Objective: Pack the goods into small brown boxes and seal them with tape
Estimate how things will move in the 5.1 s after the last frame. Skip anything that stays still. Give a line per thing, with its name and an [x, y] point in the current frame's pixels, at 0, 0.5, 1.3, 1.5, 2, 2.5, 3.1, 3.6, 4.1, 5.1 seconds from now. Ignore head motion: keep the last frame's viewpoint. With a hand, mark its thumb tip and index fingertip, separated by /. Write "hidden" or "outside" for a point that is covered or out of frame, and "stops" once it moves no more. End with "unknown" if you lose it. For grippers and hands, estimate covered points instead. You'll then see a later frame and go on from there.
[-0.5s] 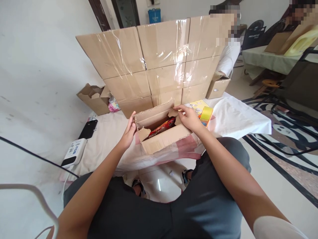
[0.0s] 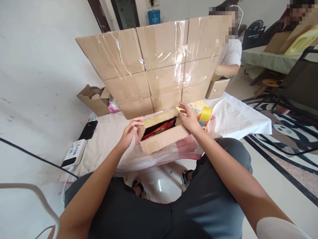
tape dispenser with yellow tape roll: [205, 117] [205, 117] [205, 117] [205, 117] [205, 117] [205, 117] [205, 117] [205, 117] [199, 119] [186, 117]
left hand: [137, 128]/[143, 125] [141, 128]/[144, 125] [131, 124]/[140, 122] [137, 133]/[141, 129] [142, 135]/[142, 132] [143, 137]/[143, 127] [143, 137]/[141, 123] [140, 139]/[138, 123] [160, 155]/[164, 153] [174, 139]/[174, 131]
right hand: [179, 114]/[177, 104] [182, 128]/[177, 109] [174, 126]/[176, 104] [174, 127]/[175, 105] [175, 126]/[178, 103] [175, 122]/[180, 102] [175, 121]/[177, 105] [196, 106]/[201, 96] [196, 115]/[199, 112] [182, 109]/[179, 119]

